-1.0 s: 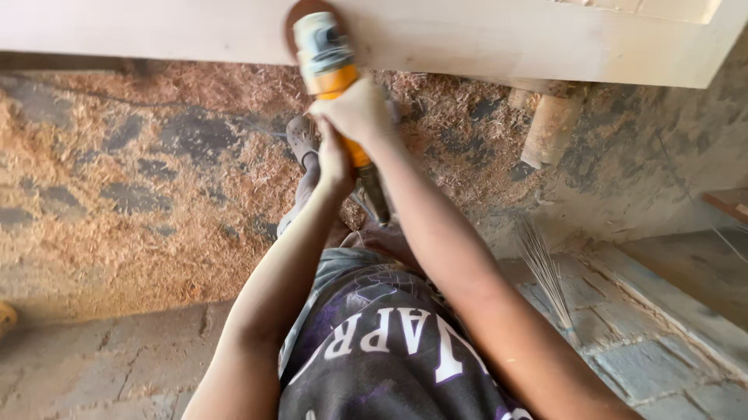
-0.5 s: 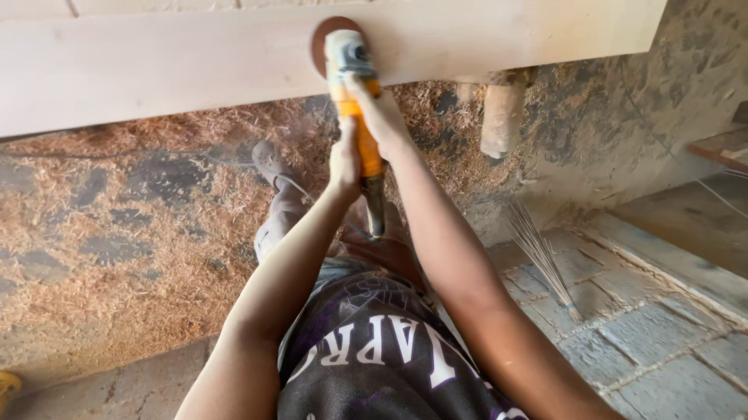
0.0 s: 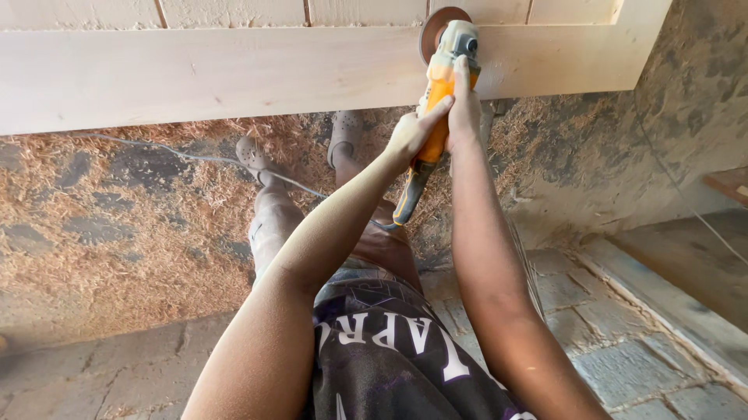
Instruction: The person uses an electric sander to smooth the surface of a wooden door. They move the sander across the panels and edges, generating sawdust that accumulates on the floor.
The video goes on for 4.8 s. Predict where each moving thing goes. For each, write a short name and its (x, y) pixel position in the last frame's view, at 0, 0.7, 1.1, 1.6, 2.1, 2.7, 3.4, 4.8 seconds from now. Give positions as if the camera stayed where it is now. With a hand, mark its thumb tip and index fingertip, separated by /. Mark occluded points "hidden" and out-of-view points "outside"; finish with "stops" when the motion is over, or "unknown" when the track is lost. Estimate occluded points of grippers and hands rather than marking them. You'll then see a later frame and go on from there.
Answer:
orange and grey electric disc sander: (444, 86) (249, 89) (151, 93) (333, 105) (333, 100) (573, 93) (556, 73) (444, 79)
left hand: (443, 103)/(431, 124) (246, 113)/(284, 126) (154, 129)/(197, 117) (327, 118)/(338, 139) (331, 125)/(355, 130) (575, 105)/(555, 125) (560, 86)/(544, 102) (433, 99)/(444, 105)
right hand: (461, 61)/(433, 75) (223, 78)/(240, 99) (112, 101)/(157, 119) (328, 81)/(323, 95) (323, 97)/(325, 112) (596, 75)/(569, 89) (575, 50)/(547, 60) (446, 69)/(431, 89)

